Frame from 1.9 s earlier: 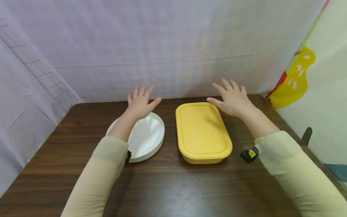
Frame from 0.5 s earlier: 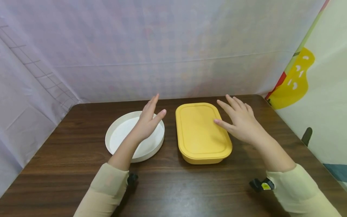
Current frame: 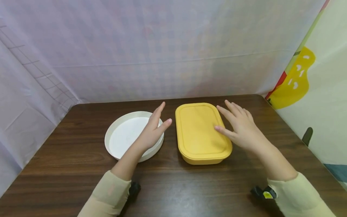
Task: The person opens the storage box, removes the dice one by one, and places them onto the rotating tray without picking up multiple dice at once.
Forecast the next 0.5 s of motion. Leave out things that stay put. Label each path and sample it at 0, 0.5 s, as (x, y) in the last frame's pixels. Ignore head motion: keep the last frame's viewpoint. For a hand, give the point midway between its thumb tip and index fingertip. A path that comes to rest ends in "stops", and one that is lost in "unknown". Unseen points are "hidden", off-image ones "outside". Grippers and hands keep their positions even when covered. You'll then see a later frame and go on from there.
left hand: (173, 110) (177, 116)

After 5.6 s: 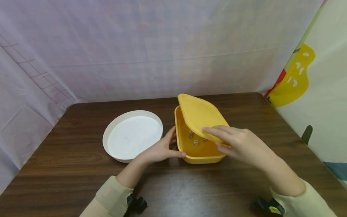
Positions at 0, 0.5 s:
right hand: (213, 136) (219, 131)

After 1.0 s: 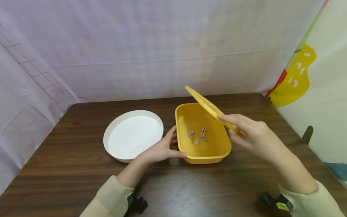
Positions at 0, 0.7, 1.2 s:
yellow rectangular lid: (213, 110) (222, 106) (229, 105)
right hand: (228, 124) (241, 114) (252, 108)

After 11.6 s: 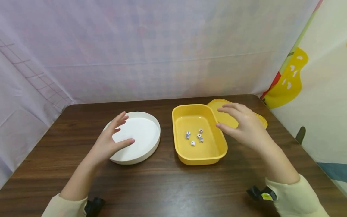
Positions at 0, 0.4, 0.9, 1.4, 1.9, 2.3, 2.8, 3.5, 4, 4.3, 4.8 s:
left hand: (137, 125) (125, 126) (112, 125) (106, 128) (106, 134) (110, 139) stops
right hand: (221, 118) (210, 122) (202, 126) (198, 129) (198, 132) (199, 135) (197, 138) (196, 142) stops

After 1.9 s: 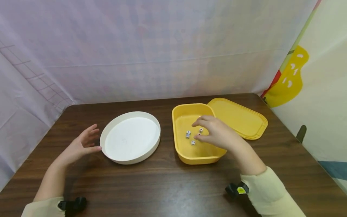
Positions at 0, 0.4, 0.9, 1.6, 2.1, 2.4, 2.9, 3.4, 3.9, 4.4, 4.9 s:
small white die: (193, 143) (193, 143) (193, 143) (193, 143) (193, 143) (193, 143) (193, 143) (193, 141) (193, 140) (190, 140) (184, 138)
left hand: (106, 135) (110, 139) stops
right hand: (198, 132) (199, 134) (197, 138) (196, 141) (197, 143) (197, 143) (198, 143) (198, 141) (197, 140) (195, 139) (189, 138)

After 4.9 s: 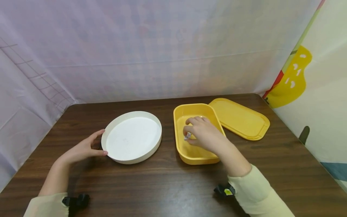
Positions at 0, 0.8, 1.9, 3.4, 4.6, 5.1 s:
small white die: (185, 139) (170, 139) (155, 142) (145, 144) (145, 150) (145, 150)
right hand: (191, 138) (176, 139) (161, 141) (151, 142) (154, 141) (157, 139)

